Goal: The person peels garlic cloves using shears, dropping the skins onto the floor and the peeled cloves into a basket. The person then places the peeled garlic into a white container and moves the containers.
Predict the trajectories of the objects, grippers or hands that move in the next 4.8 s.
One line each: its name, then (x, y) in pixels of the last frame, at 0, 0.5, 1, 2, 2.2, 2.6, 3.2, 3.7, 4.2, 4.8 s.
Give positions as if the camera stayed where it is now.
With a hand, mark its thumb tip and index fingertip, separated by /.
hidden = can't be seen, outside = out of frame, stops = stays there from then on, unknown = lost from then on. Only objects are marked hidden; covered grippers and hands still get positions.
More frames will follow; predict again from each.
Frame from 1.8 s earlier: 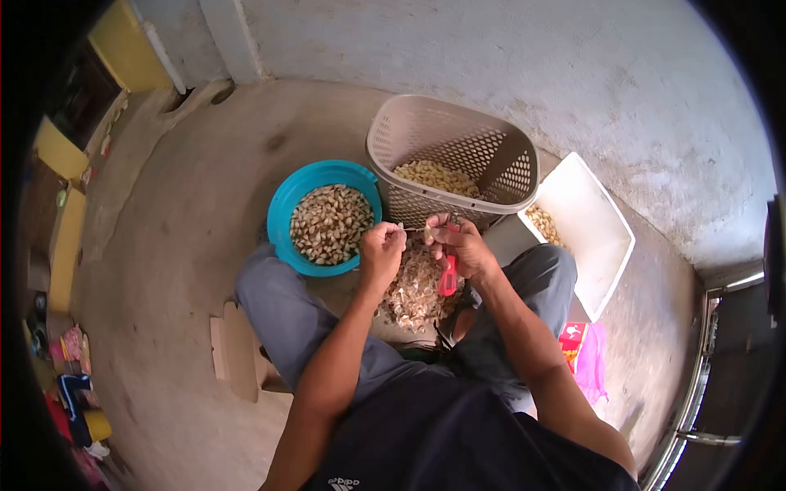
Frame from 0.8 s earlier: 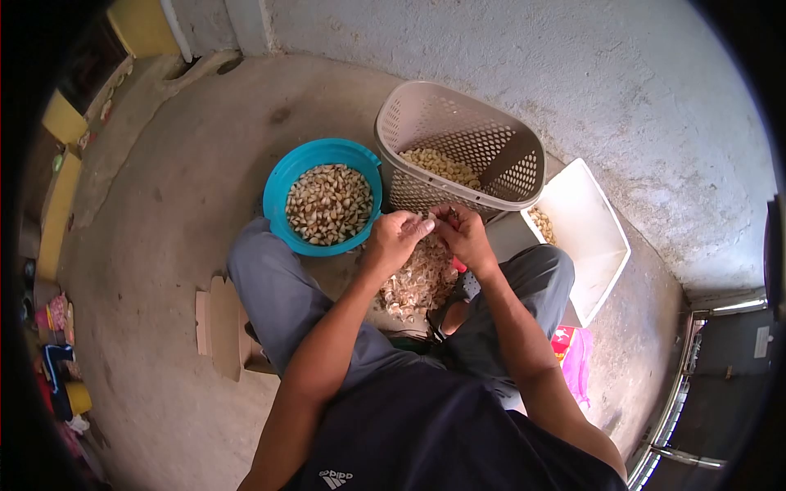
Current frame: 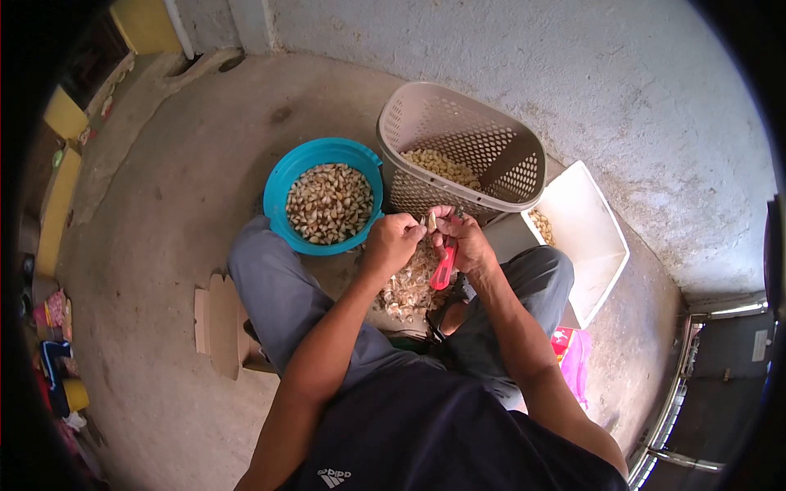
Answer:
left hand: (421, 230)/(415, 229) (424, 230)/(422, 228) (424, 231)/(418, 233) (404, 222)/(402, 223) (418, 238)/(418, 234) (426, 237)/(422, 231) (426, 236)/(420, 241) (423, 225)/(426, 233) (417, 224)/(418, 235) (429, 226)/(430, 225)
right hand: (439, 219)/(433, 213) (430, 223)/(427, 216) (431, 222)/(431, 215) (437, 230)/(429, 222) (433, 229)/(431, 222) (434, 224)/(432, 225) (430, 228)/(429, 230) (438, 219)/(433, 221) stops

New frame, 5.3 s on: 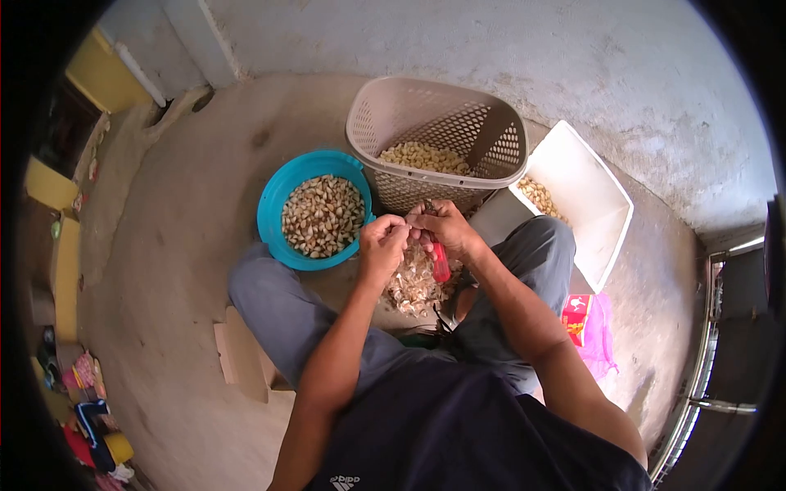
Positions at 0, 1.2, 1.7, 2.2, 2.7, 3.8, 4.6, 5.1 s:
garlic clove: (407, 225) (397, 211) (403, 217) (416, 223) hidden hidden hidden hidden
garlic clove: hidden hidden hidden hidden (390, 245) (404, 219) (412, 217) (412, 221)
left hand: (405, 227)/(408, 229) (392, 216)/(398, 219) (394, 220)/(399, 227) (413, 226)/(413, 232) (370, 207)/(394, 215) (388, 210)/(401, 216) (403, 219)/(408, 221) (403, 226)/(407, 229)
right hand: (411, 217)/(411, 225) (404, 233)/(409, 221) (411, 238)/(413, 228) (420, 224)/(413, 212) (399, 254)/(396, 239) (411, 215)/(407, 211) (415, 212)/(416, 209) (413, 217)/(414, 213)

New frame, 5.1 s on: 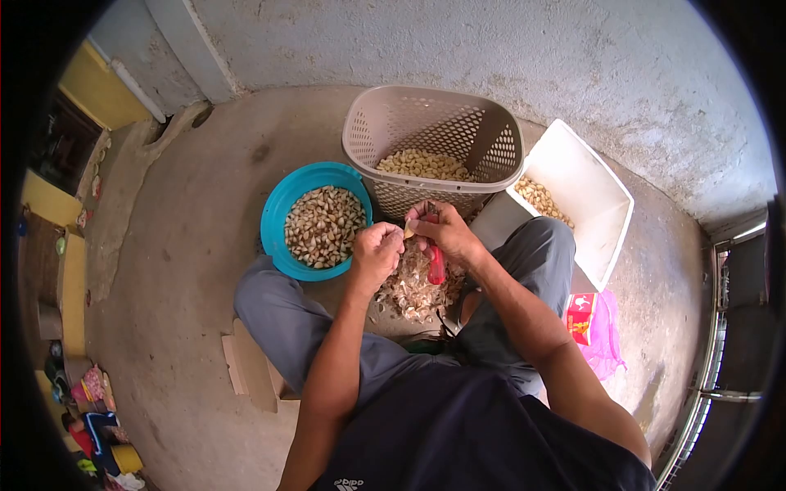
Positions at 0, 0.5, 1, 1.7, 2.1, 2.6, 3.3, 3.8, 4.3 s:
garlic clove: (409, 230) (407, 228) (392, 227) (401, 223) (397, 227) (397, 225) (409, 221) (398, 225) (394, 230)
left hand: (401, 235)/(405, 237) (401, 230)/(406, 237) (391, 228)/(394, 232) (402, 225)/(399, 227) (393, 231)/(396, 229) (394, 231)/(397, 232) (388, 232)/(389, 230) (394, 227)/(394, 227) (388, 231)/(388, 231)
right hand: (410, 225)/(411, 221) (411, 218)/(409, 219) (401, 228)/(398, 235) (405, 224)/(403, 226) (404, 227)/(401, 225) (400, 223)/(399, 227) (416, 210)/(412, 214) (403, 225)/(404, 222) (400, 235)/(403, 233)

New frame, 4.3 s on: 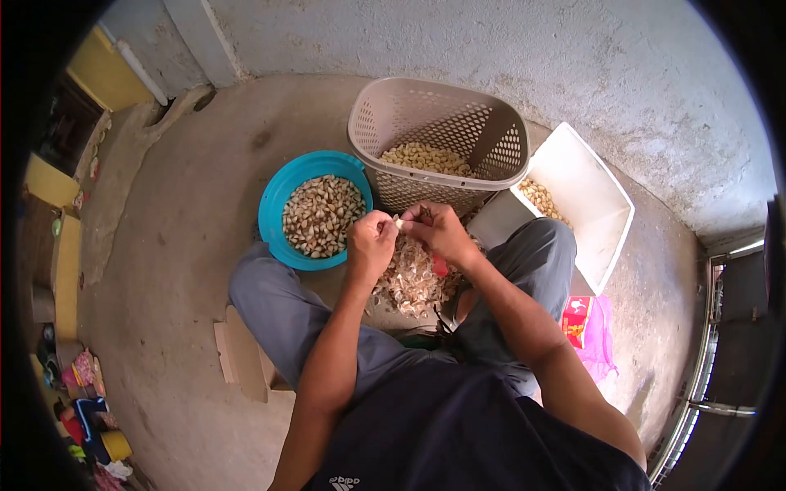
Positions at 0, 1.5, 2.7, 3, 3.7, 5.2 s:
red-handled shears: (438, 260) hidden (421, 264) (426, 260) (437, 251) (438, 262)
garlic clove: hidden hidden (397, 229) (409, 219) stops
left hand: (392, 222)/(391, 223) (369, 199)/(398, 213) (343, 201)/(357, 204) (401, 214)/(405, 219) (402, 221)/(405, 221) (393, 223)/(396, 225)
right hand: (404, 227)/(406, 225) (395, 254)/(388, 232) (398, 220)/(393, 221) (408, 223)/(410, 202) (411, 210)/(411, 211) (417, 209)/(414, 215)

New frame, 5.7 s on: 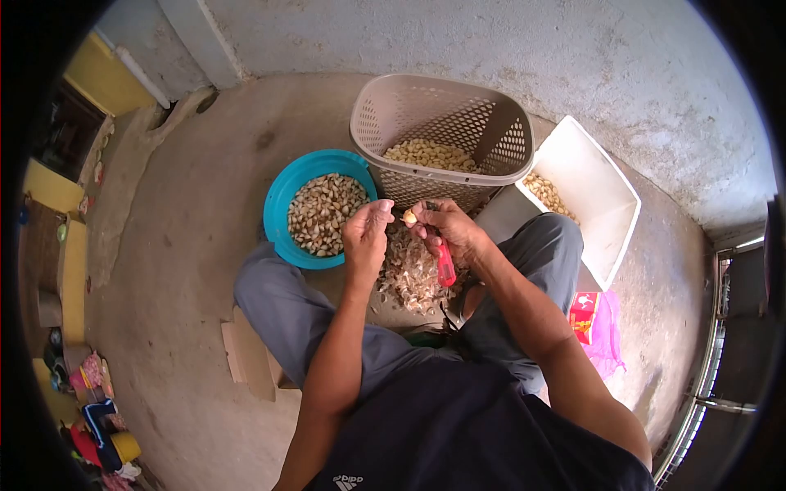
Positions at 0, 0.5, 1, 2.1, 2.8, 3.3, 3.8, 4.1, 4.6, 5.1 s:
red-handled shears: (443, 257) (432, 257) (437, 256) (436, 249) (433, 256) (443, 253) (442, 251) (462, 243) stops
left hand: (389, 208)/(392, 207) (401, 213)/(405, 214) (401, 220)/(402, 217) (393, 208)/(397, 209) (401, 220)/(404, 222) (399, 220)/(403, 221) (394, 217)/(395, 213) (387, 217)/(387, 217) (399, 211)/(400, 211) (361, 198)/(391, 204)
right hand: (415, 208)/(412, 222) (412, 205)/(406, 212) (413, 208)/(411, 212) (411, 205)/(407, 207) (414, 206)/(409, 212) (414, 204)/(408, 213) (421, 201)/(420, 202) (432, 208)/(430, 206) (420, 217)/(415, 198) (394, 252)/(389, 229)

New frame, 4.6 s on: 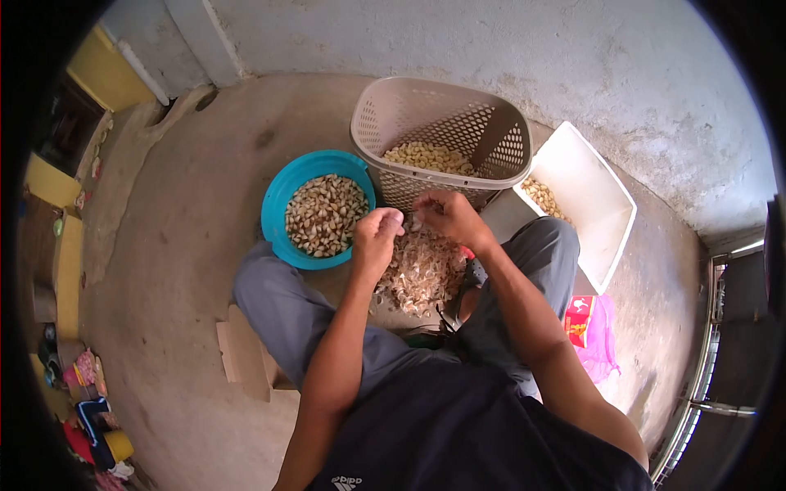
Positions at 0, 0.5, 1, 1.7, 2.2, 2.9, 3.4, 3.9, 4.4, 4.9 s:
red-handled shears: (465, 250) (464, 247) (448, 255) (452, 258) (435, 259) (426, 267) (438, 258) (441, 257) (434, 263) (445, 265)
garlic clove: hidden hidden (406, 211) (406, 218) (402, 216) (400, 235) (401, 222) (404, 213) stops
left hand: (399, 212)/(400, 212) (362, 199)/(391, 205) (388, 207)/(397, 211) (399, 220)/(400, 222) (395, 220)/(398, 226) (394, 223)/(397, 230) (377, 213)/(380, 220) (401, 216)/(405, 216) stops
right hand: (420, 219)/(415, 200) (394, 252)/(389, 230) (412, 213)/(409, 212) (407, 222)/(409, 220) (411, 215)/(408, 217) (405, 217)/(400, 221) (409, 219)/(412, 214) (408, 221)/(413, 213) (409, 221)/(409, 220) (408, 212)/(406, 207)

